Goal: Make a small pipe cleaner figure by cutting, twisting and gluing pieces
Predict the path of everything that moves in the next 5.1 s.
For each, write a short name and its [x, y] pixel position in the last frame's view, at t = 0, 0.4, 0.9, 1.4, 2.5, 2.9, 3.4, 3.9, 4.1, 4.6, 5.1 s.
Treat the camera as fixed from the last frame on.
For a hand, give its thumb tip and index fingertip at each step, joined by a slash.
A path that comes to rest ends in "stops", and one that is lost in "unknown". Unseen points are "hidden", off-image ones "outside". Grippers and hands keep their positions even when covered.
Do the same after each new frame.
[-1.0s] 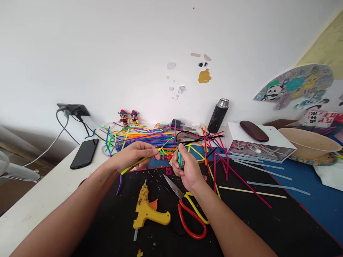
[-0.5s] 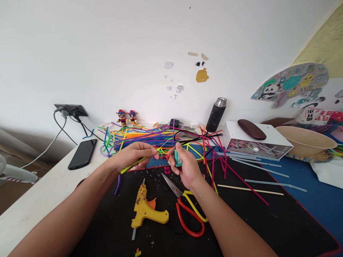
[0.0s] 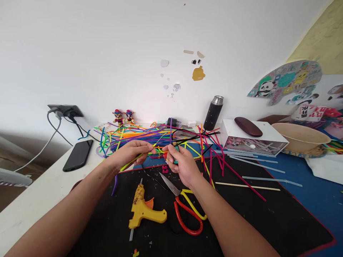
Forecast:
green lighter: [175, 156] [176, 152] [190, 135] [183, 134] hidden hidden hidden hidden hidden hidden hidden
yellow pipe cleaner: [137, 158] [135, 153] [137, 151] [141, 150] [143, 152] [141, 152] [144, 155] [146, 156] [148, 153] [151, 154] [160, 157]
left hand: [155, 147]/[154, 153] [150, 140]/[151, 147] [149, 140]/[150, 148] [152, 141]/[153, 151] [153, 142]/[157, 154] [154, 143]/[154, 155] [155, 146]/[157, 157] [158, 149]/[156, 159] [156, 145]/[158, 154] [162, 148]/[161, 157] [167, 156]/[160, 164]
right hand: [168, 144]/[163, 151] [174, 138]/[167, 149] [185, 135]/[188, 138] [181, 134]/[184, 135] [185, 131]/[185, 130] [179, 133]/[180, 130] [183, 128]/[182, 130] [184, 138]/[183, 140] [177, 136]/[178, 141] [172, 145]/[172, 150] [175, 143]/[175, 149]

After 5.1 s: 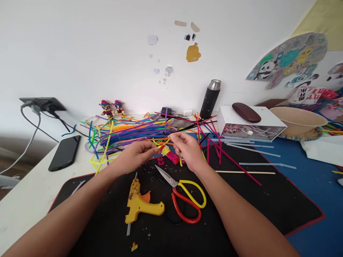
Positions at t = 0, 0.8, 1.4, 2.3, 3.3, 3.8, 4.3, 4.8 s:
scissors with red and yellow handles: [177, 188] [177, 188] [178, 188] [183, 190] [157, 142] [165, 145] [163, 151] [164, 153]
yellow pipe cleaner: [154, 150] [143, 138] [137, 136] [137, 138] [119, 122] [128, 122] [135, 129] [144, 138]
left hand: [162, 149]/[155, 157] [149, 140]/[143, 146] [143, 136]/[138, 142] [145, 138]/[141, 145] [123, 117]/[123, 126] [131, 121]/[129, 129] [140, 129]/[137, 137] [147, 140]/[144, 147]
right hand: [170, 134]/[171, 140] [174, 130]/[174, 137] [181, 208]/[180, 193] [186, 210]/[185, 196] [157, 140]/[150, 148] [176, 136]/[153, 146] [155, 150]/[153, 154] [153, 152]/[154, 157]

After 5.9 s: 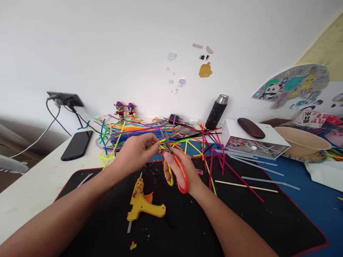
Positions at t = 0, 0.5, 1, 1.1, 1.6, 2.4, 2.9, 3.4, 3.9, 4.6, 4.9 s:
scissors with red and yellow handles: [170, 156] [171, 155] [169, 160] [168, 161] [169, 158] [179, 150] [179, 150] [169, 160] [161, 174] [161, 180] [160, 181]
yellow pipe cleaner: [158, 142] [158, 145] [151, 147] [151, 151] [143, 148] hidden hidden hidden hidden hidden hidden
short yellow pipe cleaner piece: hidden hidden hidden hidden hidden hidden hidden [146, 128] [150, 132] [159, 145] [160, 146]
left hand: [160, 144]/[157, 150] [162, 148]/[158, 152] [157, 147]/[153, 153] [157, 150]/[151, 156] [148, 149]/[141, 156] [148, 143]/[152, 144] [152, 144]/[152, 147] [147, 129]/[146, 130] [151, 134]/[148, 136] [160, 146]/[157, 147] [160, 147]/[158, 150]
right hand: [163, 153]/[164, 161] [164, 153]/[165, 161] [159, 158]/[164, 167] [157, 160]/[163, 169] [164, 153]/[163, 163] [175, 144]/[170, 152] [176, 142]/[172, 152] [159, 158]/[166, 168] [152, 178]/[157, 167] [162, 186]/[164, 179] [162, 188]/[167, 183]

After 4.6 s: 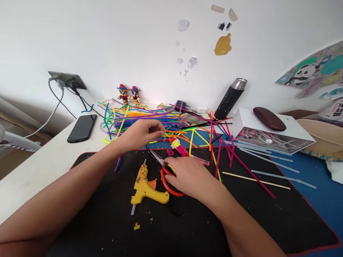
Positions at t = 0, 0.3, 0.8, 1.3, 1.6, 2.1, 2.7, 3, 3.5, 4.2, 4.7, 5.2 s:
scissors with red and yellow handles: [165, 168] [164, 169] [159, 173] stops
short yellow pipe cleaner piece: [164, 132] [165, 133] [166, 136] [168, 138] [169, 136] [169, 137] [171, 137] [170, 135] [170, 135] [170, 139] [171, 142] [173, 142]
left hand: [165, 133]/[162, 135] [165, 135]/[162, 137] [167, 137]/[164, 140] [169, 141]/[166, 144] [170, 139]/[167, 141] [170, 140]/[168, 141] [173, 140]/[170, 143] [175, 137]/[170, 140] [175, 138]/[169, 141] [174, 140]/[167, 143] [173, 143]/[168, 146] [177, 141]/[170, 146]
right hand: [166, 174]/[168, 167] [166, 175]/[171, 171] [156, 182]/[160, 173] [159, 173]/[162, 173] [178, 140]/[176, 145] [182, 133]/[182, 139] [180, 139]/[181, 144] [177, 139]/[178, 145] [175, 143]/[176, 147] [173, 146]/[173, 149] [174, 151]/[173, 152] [175, 148]/[178, 151]

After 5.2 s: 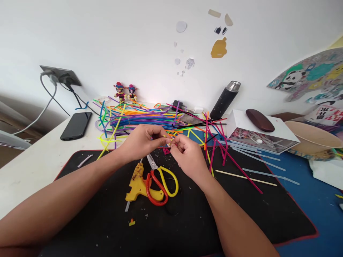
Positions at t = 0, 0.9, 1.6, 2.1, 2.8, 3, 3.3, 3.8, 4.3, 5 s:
short yellow pipe cleaner piece: [169, 141] [168, 136] [174, 137] [174, 139] [173, 139] [172, 139] [168, 142] [163, 148] [165, 138] [167, 142]
left hand: [173, 140]/[166, 145] [172, 132]/[165, 136] [178, 138]/[170, 141] [178, 144]/[171, 147] [175, 144]/[167, 145] [172, 142]/[165, 144] [167, 141]/[162, 145] [159, 145]/[160, 151] [163, 136]/[160, 136] [170, 140]/[164, 144]
right hand: [171, 146]/[174, 149] [169, 140]/[170, 144] [176, 135]/[177, 141] [175, 136]/[176, 141] [175, 137]/[177, 143] [174, 139]/[177, 144] [170, 143]/[174, 146] [165, 155]/[166, 157] [170, 142]/[174, 146] [167, 147]/[171, 150]

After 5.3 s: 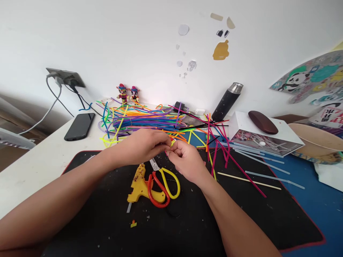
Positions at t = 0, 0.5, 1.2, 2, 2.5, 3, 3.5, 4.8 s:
short yellow pipe cleaner piece: [171, 144] [170, 135] [172, 138] [170, 142] [169, 145] [173, 138] [176, 138] [170, 142]
left hand: [169, 147]/[167, 151] [175, 135]/[167, 139] [175, 135]/[167, 140] [165, 139]/[164, 146] [164, 146]/[163, 152] [174, 135]/[167, 142] [177, 137]/[170, 143] [171, 140]/[164, 145]
right hand: [166, 154]/[170, 155] [170, 142]/[172, 145] [174, 140]/[176, 144] [170, 148]/[172, 150] [168, 155]/[169, 157] [174, 139]/[176, 143] [178, 138]/[179, 143] [171, 144]/[174, 148]

